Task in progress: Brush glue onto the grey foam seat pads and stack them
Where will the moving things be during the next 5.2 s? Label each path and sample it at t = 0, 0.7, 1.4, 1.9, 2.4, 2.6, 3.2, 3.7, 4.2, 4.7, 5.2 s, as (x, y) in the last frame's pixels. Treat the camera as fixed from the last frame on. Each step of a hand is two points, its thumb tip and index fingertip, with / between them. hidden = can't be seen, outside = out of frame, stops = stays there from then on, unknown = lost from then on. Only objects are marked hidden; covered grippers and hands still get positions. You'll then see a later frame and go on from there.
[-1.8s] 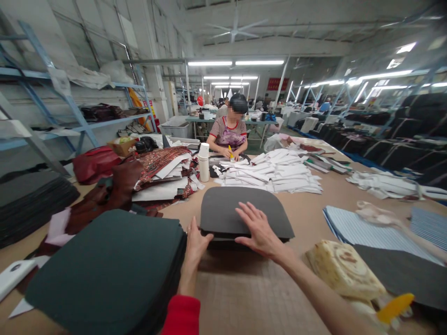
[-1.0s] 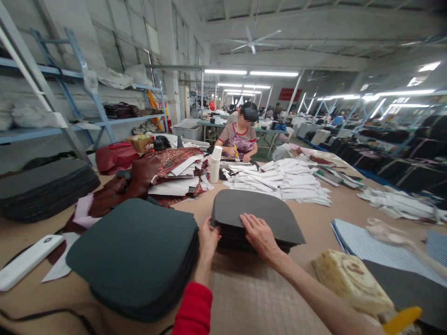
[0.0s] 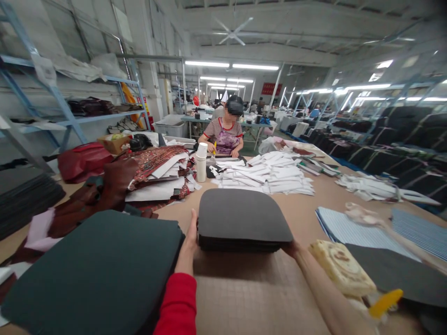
stack of grey foam pads: (243, 220) (241, 217) (244, 214) (233, 206) stops
dark green fabric panel: (96, 270) (96, 270) (96, 270) (96, 270) (96, 270) (90, 277) (206, 317) outside (248, 333) (249, 329) (249, 329)
right hand: (282, 216)/(272, 217) (275, 225)/(275, 227) (280, 229)/(273, 234) (251, 316)/(247, 291) outside outside (257, 308)/(253, 269) (296, 330)/(281, 271) outside/(297, 330) outside/(271, 307) (378, 300)/(399, 302)

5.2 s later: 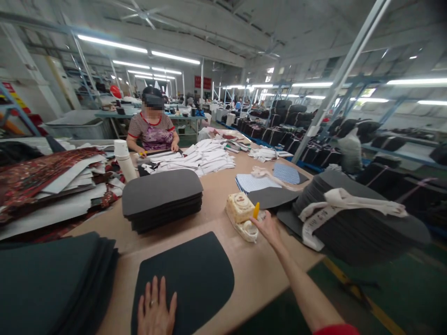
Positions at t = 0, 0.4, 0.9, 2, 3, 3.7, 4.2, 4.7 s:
yellow-handled glue brush: (256, 213) (266, 221) (267, 226) (268, 247) (278, 243) (283, 250) (277, 247) (282, 252)
right hand: (252, 218)/(263, 214) (256, 218)/(257, 226) (262, 224)/(262, 228) (269, 249)/(258, 245) (269, 238)/(269, 237) (278, 242)/(279, 248) (274, 238)/(272, 242) (276, 244)/(276, 244)

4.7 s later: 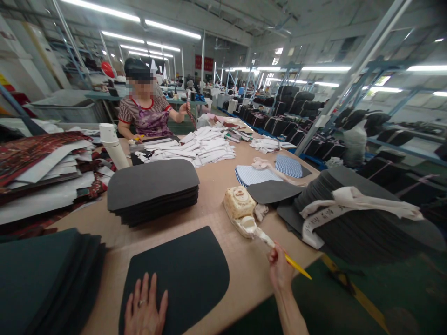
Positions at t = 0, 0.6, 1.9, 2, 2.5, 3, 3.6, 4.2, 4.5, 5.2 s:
yellow-handled glue brush: (282, 254) (279, 252) (343, 284) (345, 284) (379, 308) (427, 334) outside (424, 330) (425, 330) outside
left hand: (161, 298)/(159, 275) (161, 299)/(162, 278) (300, 273)/(296, 276) (302, 272)/(298, 276) (327, 286)/(320, 288) (337, 282)/(332, 288) (363, 290)/(372, 286) (395, 300)/(403, 312) (389, 300)/(390, 305) (356, 272)/(364, 282)
right hand: (275, 244)/(275, 243) (275, 246)/(276, 252) (344, 280)/(333, 271) (346, 281)/(334, 272) (375, 299)/(361, 290) (422, 325)/(402, 311) outside (433, 326)/(415, 316) (433, 325)/(414, 315) outside/(433, 327)

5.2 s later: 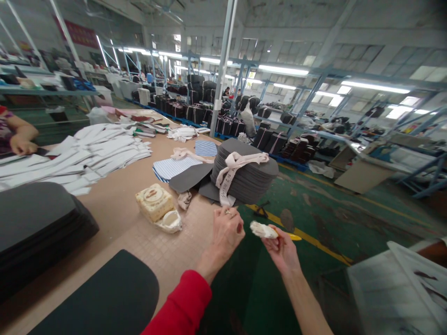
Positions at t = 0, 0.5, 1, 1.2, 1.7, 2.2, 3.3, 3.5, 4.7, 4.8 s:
yellow-handled glue brush: (274, 234) (289, 231) (290, 230) (289, 230) (288, 232) (288, 224) (273, 229) (274, 228) (281, 223) (280, 223)
left hand: (236, 222)/(240, 226) (246, 225)/(252, 218) (255, 231)/(255, 230) (250, 227)/(251, 231) (249, 232)/(252, 234) (238, 215)/(241, 224) (255, 225)/(257, 226) (253, 223)/(255, 226) (254, 214)/(255, 217) (253, 219)/(259, 214)
right hand: (279, 230)/(274, 228) (291, 227)/(286, 225) (288, 228)/(283, 223) (286, 227)/(281, 223) (282, 229)/(277, 224) (297, 225)/(297, 231) (279, 223)/(276, 231) (279, 221)/(273, 227) (288, 219)/(285, 221) (287, 219)/(284, 220)

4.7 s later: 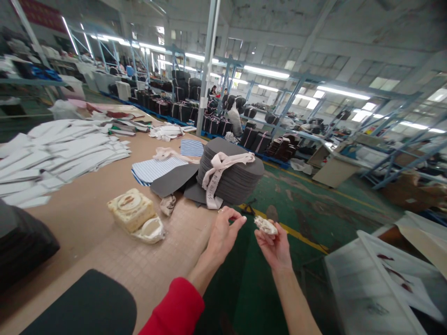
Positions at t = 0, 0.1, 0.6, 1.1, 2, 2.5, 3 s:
yellow-handled glue brush: (267, 227) (267, 227) (265, 227) (272, 230) (270, 230) (254, 226) (248, 223)
left hand: (241, 220)/(241, 223) (240, 226)/(245, 220) (244, 226)/(246, 228) (244, 232)/(242, 233) (220, 225)/(224, 230) (228, 220)/(230, 227) (223, 221)/(225, 226)
right hand: (274, 223)/(271, 225) (273, 222)/(271, 223) (268, 222)/(261, 222) (274, 224)/(267, 224) (272, 224)/(266, 225) (262, 227)/(260, 238) (258, 226)/(255, 238)

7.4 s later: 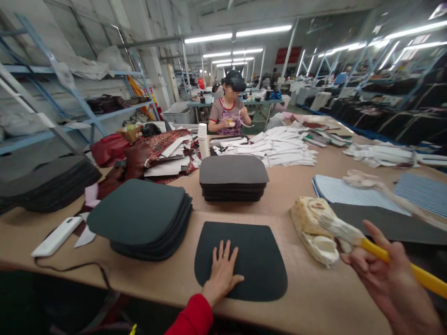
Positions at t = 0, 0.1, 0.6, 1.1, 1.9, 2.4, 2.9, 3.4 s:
yellow-handled glue brush: (377, 251) (353, 241) (255, 183) (232, 156) (200, 155) (199, 152) (218, 140) (222, 140)
left hand: (243, 283)/(239, 250) (244, 281)/(236, 249) (237, 194)/(244, 193) (229, 184)/(232, 176) (229, 181)/(232, 176) (229, 178)/(232, 177) (229, 178)/(232, 177) (233, 185)/(233, 177)
right hand: (380, 236)/(352, 221) (355, 225)/(331, 214) (265, 175)/(250, 173) (227, 151)/(225, 154) (194, 157)/(197, 162) (194, 152)/(198, 157) (211, 140)/(214, 143) (218, 142)/(219, 143)

